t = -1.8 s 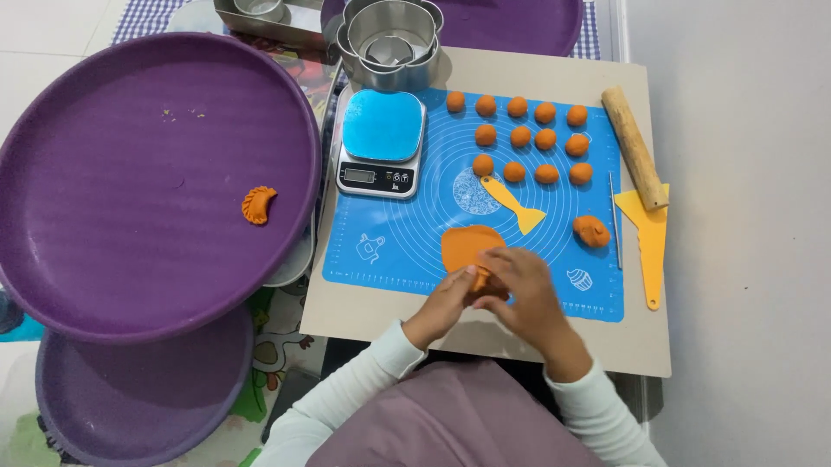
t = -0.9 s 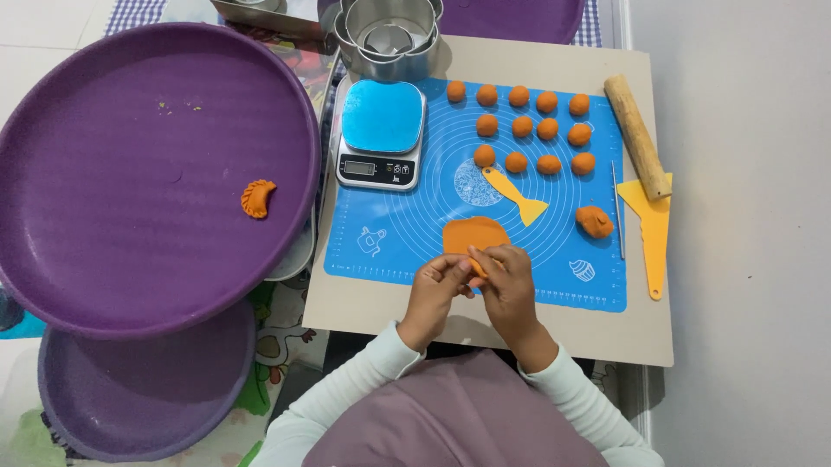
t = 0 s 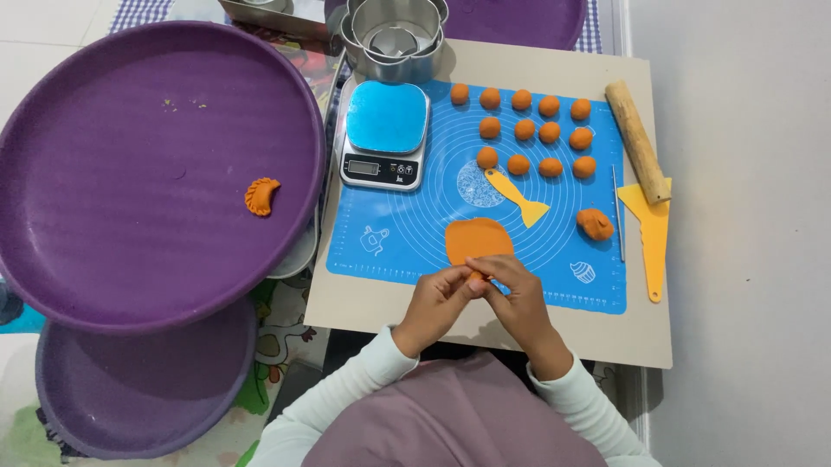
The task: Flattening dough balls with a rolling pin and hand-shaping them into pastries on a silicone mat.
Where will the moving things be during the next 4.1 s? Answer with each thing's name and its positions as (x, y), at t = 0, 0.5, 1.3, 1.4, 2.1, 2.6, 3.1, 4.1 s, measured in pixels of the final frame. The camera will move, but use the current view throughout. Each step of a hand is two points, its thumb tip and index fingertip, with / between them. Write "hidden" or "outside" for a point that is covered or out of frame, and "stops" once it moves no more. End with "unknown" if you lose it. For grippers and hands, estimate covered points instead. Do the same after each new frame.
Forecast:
small orange dough piece: (475, 278) (470, 269) (469, 262) (471, 265) (467, 275) (467, 293) (470, 298) (457, 285)
left hand: (484, 278)/(492, 277) (461, 250)/(478, 260) (451, 244)/(480, 263) (478, 261)/(488, 270) (468, 271)/(485, 281) (474, 290)/(482, 297) (477, 296)/(486, 304) (453, 286)/(470, 289)
right hand: (469, 282)/(468, 261) (488, 266)/(479, 241) (511, 261)/(514, 253) (476, 282)/(474, 275) (468, 268)/(458, 268) (452, 314)/(449, 272) (466, 320)/(453, 289) (454, 294)/(442, 272)

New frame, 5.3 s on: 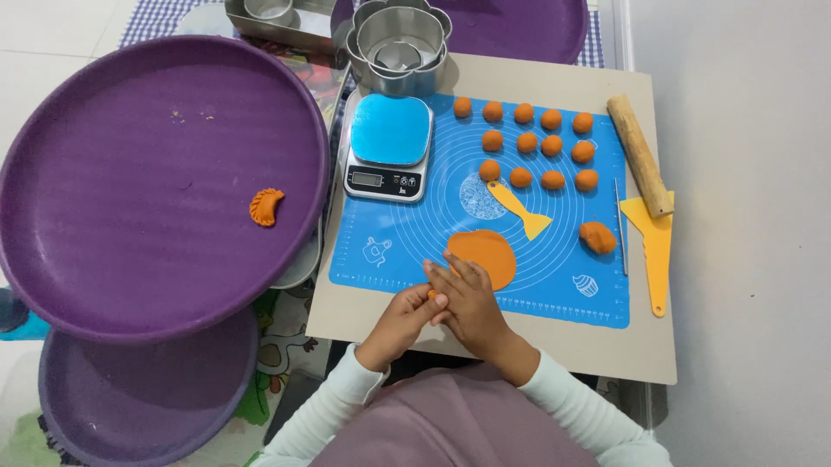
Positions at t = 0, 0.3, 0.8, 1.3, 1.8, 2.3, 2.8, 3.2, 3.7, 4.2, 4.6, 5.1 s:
small orange dough piece: (434, 294) (450, 301) (447, 305) (453, 315) (460, 308) (464, 292) (448, 292) (461, 309) (453, 302) (430, 303) (449, 312) (458, 315)
left hand: (447, 293)/(449, 307) (445, 289)/(463, 292) (463, 303)/(469, 318) (475, 323)/(478, 304) (467, 307)/(469, 307) (465, 300)/(469, 286) (450, 295)/(459, 277) (469, 310)/(480, 311) (457, 313)/(467, 304) (453, 303)/(453, 303) (468, 324)/(468, 313) (456, 314)/(467, 310)
right hand: (427, 322)/(424, 267) (441, 321)/(437, 279) (440, 313)/(441, 291) (450, 323)/(445, 303) (450, 310)/(452, 291) (463, 297)/(463, 282) (452, 302)/(451, 301) (454, 311)/(450, 293) (455, 301)/(454, 283) (437, 327)/(431, 291) (442, 326)/(439, 300) (457, 321)/(437, 307)

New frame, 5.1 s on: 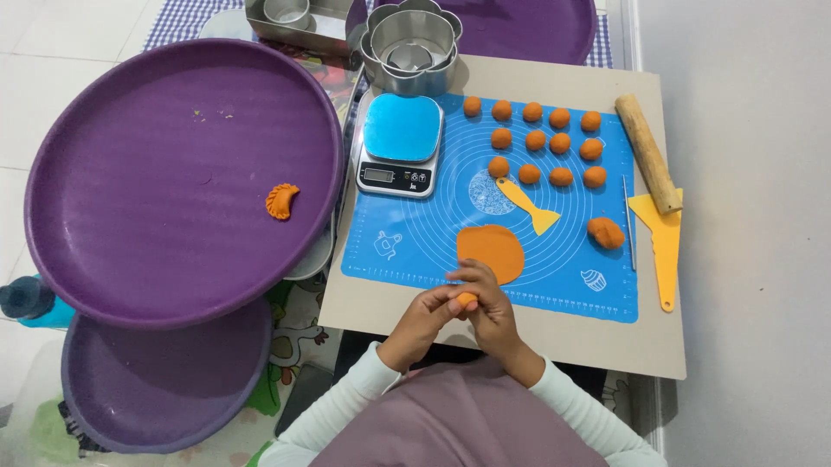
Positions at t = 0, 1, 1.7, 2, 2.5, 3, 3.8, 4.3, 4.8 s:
small orange dough piece: (466, 301) (475, 296) (453, 304) (471, 305) (453, 305) (449, 304) (437, 301) (447, 305) (438, 303)
left hand: (465, 300)/(475, 298) (471, 298)/(480, 290) (459, 291)/(466, 301) (468, 308)/(484, 297) (464, 303)/(470, 303) (446, 293)/(460, 305) (437, 293)/(452, 305) (455, 314)/(458, 318) (445, 295)/(448, 319)
right hand: (465, 306)/(446, 294) (473, 302)/(452, 297) (438, 327)/(436, 280) (469, 320)/(454, 294) (475, 325)/(438, 281) (442, 316)/(435, 281) (434, 326)/(431, 275) (438, 316)/(434, 286) (434, 324)/(432, 277)

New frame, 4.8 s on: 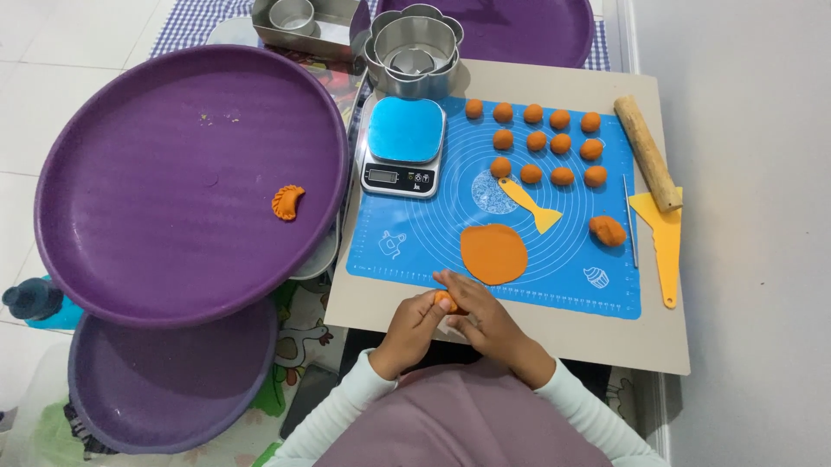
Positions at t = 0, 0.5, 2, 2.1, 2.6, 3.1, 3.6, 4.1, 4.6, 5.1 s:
small orange dough piece: (444, 301) (453, 306) (455, 300) (457, 300) (468, 301) (448, 300) (461, 305) (469, 293) (473, 228) (491, 203)
left hand: (450, 292)/(454, 317) (467, 305)/(473, 316) (457, 293)/(477, 294) (469, 298)/(486, 285) (466, 299)/(482, 310) (462, 298)/(470, 300) (459, 299)/(476, 309) (468, 290)/(481, 291) (473, 218)/(484, 211) (483, 198)/(494, 197)
right hand: (440, 322)/(437, 275) (446, 311)/(443, 288) (449, 312)/(442, 285) (456, 301)/(445, 286) (471, 307)/(447, 290) (446, 329)/(439, 279) (455, 319)/(444, 291) (468, 289)/(450, 275) (464, 242)/(461, 206) (488, 200)/(478, 189)

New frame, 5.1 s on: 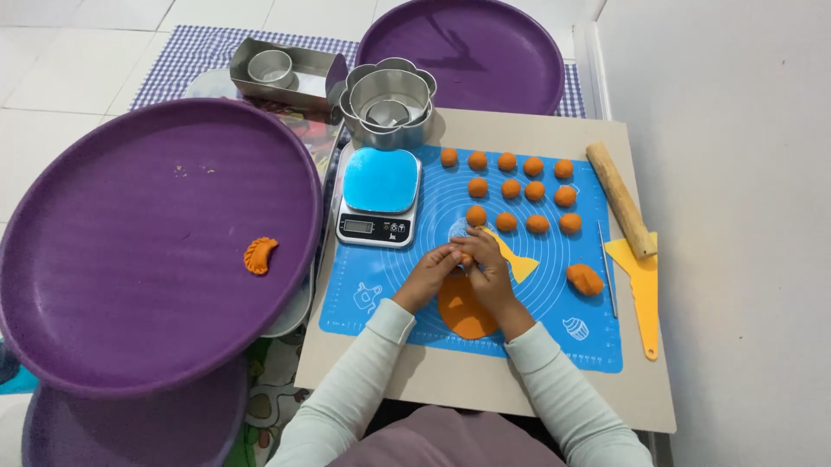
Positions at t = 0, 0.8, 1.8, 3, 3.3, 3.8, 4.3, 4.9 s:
left hand: (457, 252)/(468, 250) (453, 253)/(471, 248) (454, 252)/(464, 263) (458, 272)/(474, 260) (465, 268)/(479, 260) (454, 251)/(462, 250) (469, 262)/(469, 248) (449, 244)/(457, 242)
right hand: (460, 258)/(450, 246) (470, 249)/(456, 244) (445, 274)/(444, 243) (450, 267)/(445, 252) (457, 256)/(454, 256) (448, 281)/(446, 242) (461, 255)/(455, 248) (453, 262)/(452, 240)

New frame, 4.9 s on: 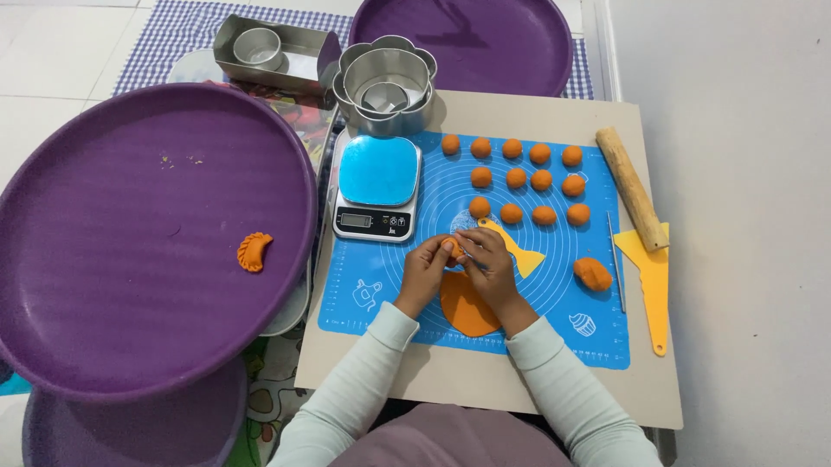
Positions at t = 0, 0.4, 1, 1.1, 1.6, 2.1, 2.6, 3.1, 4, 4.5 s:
left hand: (450, 240)/(460, 237) (460, 252)/(467, 234) (456, 248)/(462, 242) (456, 249)/(463, 247) (455, 254)/(464, 238) (468, 258)/(460, 228) (455, 247)/(452, 226) (456, 248)/(472, 249) (471, 260)/(463, 249) (464, 250)/(462, 245)

